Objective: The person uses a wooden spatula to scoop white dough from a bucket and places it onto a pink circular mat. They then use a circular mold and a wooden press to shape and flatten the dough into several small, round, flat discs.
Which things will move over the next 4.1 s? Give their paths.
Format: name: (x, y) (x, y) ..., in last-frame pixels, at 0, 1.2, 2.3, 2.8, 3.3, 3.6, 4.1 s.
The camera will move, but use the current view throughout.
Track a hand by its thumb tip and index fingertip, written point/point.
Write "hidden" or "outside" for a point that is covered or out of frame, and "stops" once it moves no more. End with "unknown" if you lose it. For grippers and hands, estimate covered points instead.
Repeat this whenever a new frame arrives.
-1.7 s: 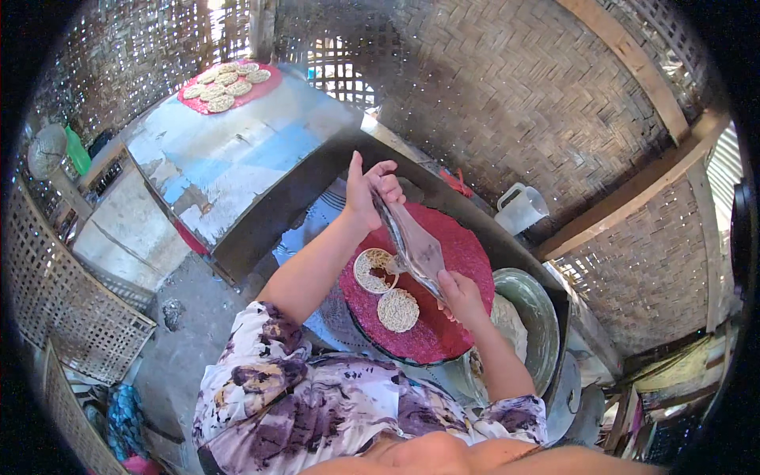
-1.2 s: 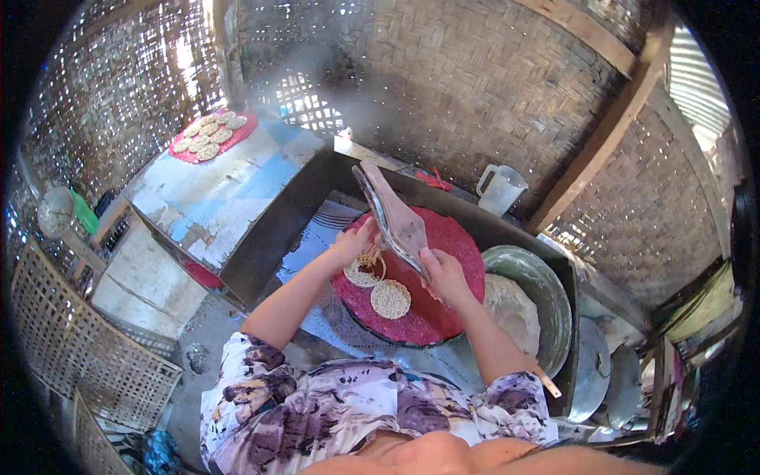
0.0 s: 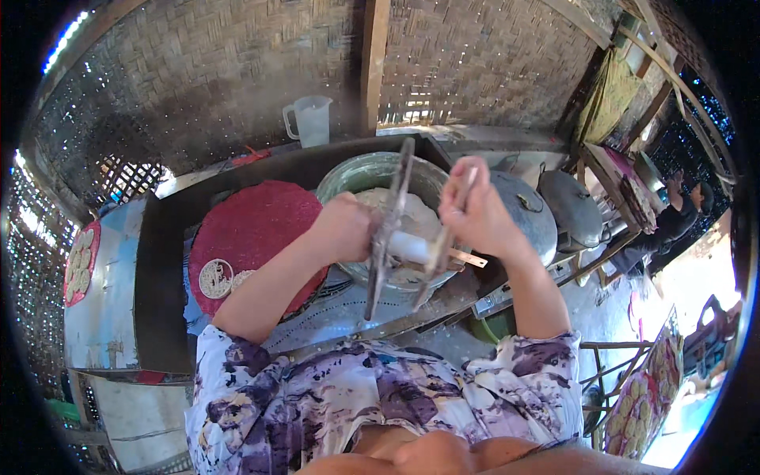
dough press barrel with wooden handles: (389, 228) (294, 195) (307, 210) (368, 211) (374, 203) (363, 204) (373, 208)
wooden press handle with white plunger: (444, 237) (364, 209) (342, 249) (383, 235) (388, 233) (379, 237) (384, 240)
narrow spatula with wooden handle: hidden (469, 212) (431, 251) (453, 174) (437, 152) (436, 162) (434, 159)
left hand: (368, 241)/(366, 228) (331, 200)/(321, 179) (316, 206)/(319, 193) (378, 214)/(375, 191) (385, 207)/(381, 187) (369, 193)/(374, 188) (382, 208)/(377, 198)
right hand: (451, 197)/(463, 171) (448, 229)/(446, 228) (459, 246)/(456, 245) (483, 187)/(470, 177) (426, 172)/(426, 164) (440, 173)/(430, 163) (425, 177)/(414, 169)

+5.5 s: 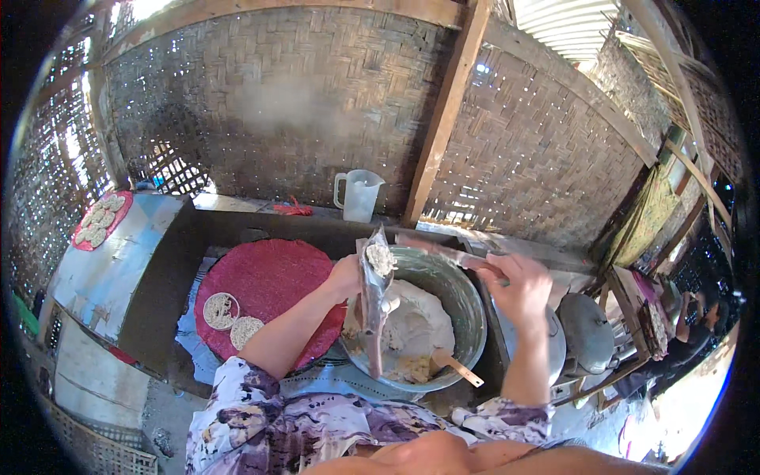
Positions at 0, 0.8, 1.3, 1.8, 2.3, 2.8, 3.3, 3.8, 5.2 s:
dough press barrel with wooden handles: (375, 271) (386, 268) (372, 257) (351, 243) (347, 235) (365, 251) (404, 305) (218, 267) (211, 266)
wooden press handle with white plunger: (380, 315) (397, 317) (384, 310) (382, 304) (363, 289) (404, 266) (408, 270) (304, 330) (245, 260)
narrow spatula with wooden handle: (463, 259) (439, 309) (438, 306) (457, 293) (418, 308) (429, 323) (430, 330) (436, 360) (436, 360)
left hand: (389, 273)/(387, 263) (386, 264)/(393, 259) (377, 253)/(389, 253) (374, 269)/(380, 247) (337, 246)/(349, 255) (377, 243)/(380, 232) (389, 300)/(392, 288) (254, 304)/(259, 283) (211, 300)/(223, 245)
right hand: (480, 273)/(486, 265) (440, 308)/(448, 304) (444, 313)/(452, 312) (461, 311)/(463, 306) (421, 317)/(426, 309) (440, 335)/(439, 338) (441, 340)/(442, 342) (391, 324)/(305, 333) (230, 326)/(255, 296)

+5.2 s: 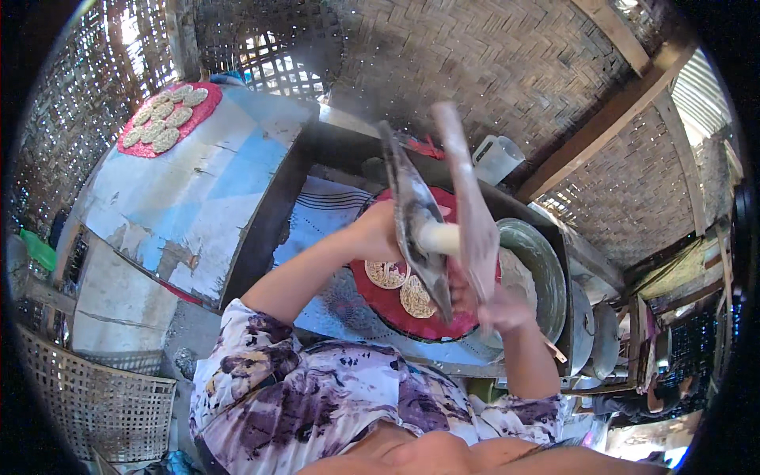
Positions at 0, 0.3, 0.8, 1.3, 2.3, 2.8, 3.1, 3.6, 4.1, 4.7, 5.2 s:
dough press barrel with wooden handles: (416, 223) (422, 271) (407, 239) (416, 250) (438, 217) (308, 231) (320, 232) (309, 237) (328, 249) (381, 273) (460, 297)
wooden press handle with white plunger: (475, 232) (513, 259) (446, 225) (449, 240) (478, 216) (270, 211) (283, 213) (271, 214) (285, 225) (345, 235) (496, 284)
white ring mold: (387, 268) (387, 268) (387, 268) (387, 268) (387, 268) (383, 269) (385, 266) (465, 293) (422, 300) stops
left hand: (417, 268)/(434, 201) (399, 228)/(490, 105) (359, 137)/(395, 144) (368, 158)/(393, 168) (418, 217)/(430, 185) (326, 223)/(322, 202) (332, 228)/(330, 206) (333, 248)/(331, 224) (355, 262)/(353, 234) (388, 270)/(385, 235) (461, 230)/(476, 207)
right hand: (484, 314)/(451, 263) (507, 311)/(453, 279) (476, 274)/(441, 268) (479, 291)/(458, 291) (487, 287)/(466, 250) (408, 264)/(415, 269) (408, 262)/(413, 264) (480, 297)/(482, 299) (495, 284)/(500, 285) (453, 334)/(441, 336) (515, 303)/(467, 309)

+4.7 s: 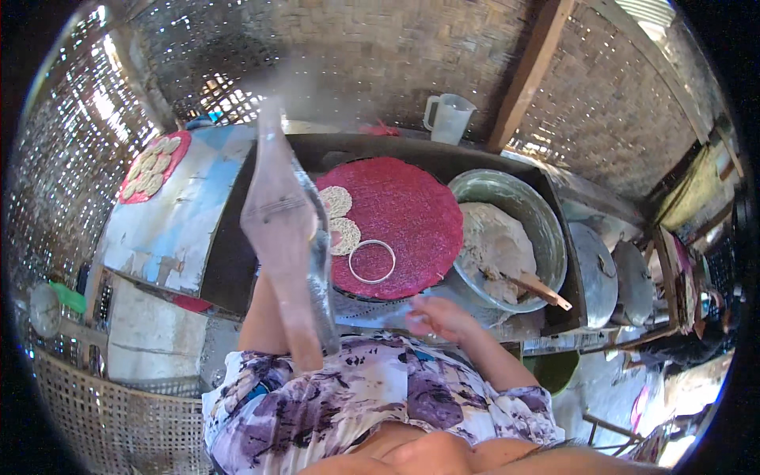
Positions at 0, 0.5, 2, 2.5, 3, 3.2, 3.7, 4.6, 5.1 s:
dough press barrel with wooden handles: (321, 243) (386, 248) (379, 249) (377, 249) (320, 257) (300, 259) (267, 251) (277, 249) (283, 249)
wooden press handle with white plunger: (280, 216) (422, 226) (396, 236) (393, 236) (343, 221) (264, 251) (241, 251) (249, 249) (254, 249)
white ring mold: (372, 261) (372, 261) (372, 261) (372, 261) (372, 261) (372, 261) (372, 261) (375, 267) (402, 243)
left hand: (324, 239)/(319, 210) (342, 178)/(380, 158) (307, 182)/(329, 199) (303, 184)/(326, 200) (352, 232)/(340, 204) (286, 230)/(286, 229) (278, 235)/(281, 238) (284, 236)/(288, 245) (291, 234)/(294, 247)
right hand: (420, 296)/(413, 301) (456, 244)/(414, 262) (420, 239)/(434, 268) (416, 245)/(433, 264) (395, 249)/(397, 225) (393, 288)/(409, 241) (381, 295)/(397, 245) (401, 260)/(405, 260) (429, 241)/(431, 239)

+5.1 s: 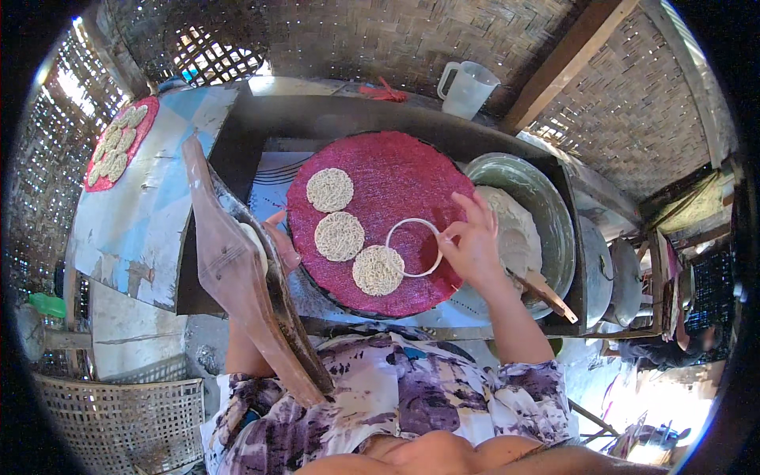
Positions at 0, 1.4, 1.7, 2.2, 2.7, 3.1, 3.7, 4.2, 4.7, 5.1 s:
dough press barrel with wooden handles: (268, 261) (310, 260) (395, 236) (405, 254) (389, 257) (382, 249) (363, 243) (471, 226) (565, 284) (539, 234)
wooden press handle with white plunger: (232, 264) (269, 262) (422, 232) (428, 242) (409, 246) (404, 240) (377, 228) (491, 233) (617, 296) (626, 250)
white ring mold: (414, 247) (383, 270) stops
left hand: (278, 243)/(282, 256) (306, 252)/(307, 228) (393, 252)/(384, 233) (309, 134)/(369, 125) (298, 148)/(341, 153) (302, 129)/(354, 138) (341, 211)/(347, 209) (481, 238)/(480, 210) (558, 286)/(564, 273) (560, 244)/(557, 222)
right hand: (443, 243)/(445, 240) (443, 293)/(435, 286) (459, 283)/(416, 290) (465, 258)/(449, 295) (440, 263)/(437, 293) (435, 261)/(432, 274) (422, 269)/(417, 271) (514, 271)/(499, 265) (601, 302)/(627, 279) (649, 266)/(659, 267)

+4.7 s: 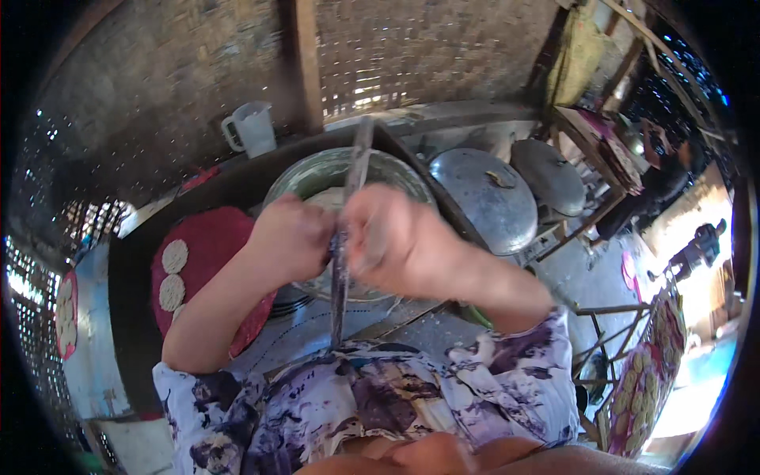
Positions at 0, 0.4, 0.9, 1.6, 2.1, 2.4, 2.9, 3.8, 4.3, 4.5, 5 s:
dough press barrel with wooden handles: (341, 249) (267, 228) (178, 238) (122, 296) (128, 296) (161, 271) (301, 234) (305, 218) (278, 215) (263, 213) (301, 227)
wooden press handle with white plunger: (370, 226) (411, 156) (268, 209) (206, 254) (212, 262) (237, 279) (293, 282) (303, 267) (304, 261) (297, 263) (311, 268)
narrow spatula with wooden handle: (400, 261) (400, 261) (382, 260) (364, 217) (368, 241) (359, 232) (361, 179) (353, 151) (361, 140) (353, 167) (337, 156)
left hand: (331, 257)/(328, 240) (293, 221)/(296, 199) (218, 230)/(200, 215) (155, 278)/(137, 268) (170, 277)/(144, 267) (202, 257)/(185, 241) (314, 230)/(308, 200) (314, 212)/(301, 190) (293, 199)/(296, 178) (286, 203)/(289, 178) (307, 210)/(306, 193)
right hand: (357, 248)/(352, 200) (457, 146)/(485, 135) (394, 269)/(396, 266) (355, 227)/(352, 225) (366, 254)/(360, 251) (382, 235)/(387, 223) (392, 176)/(382, 167) (362, 164)/(364, 156) (373, 153)/(373, 138) (373, 169)/(371, 152) (329, 183)/(328, 179)

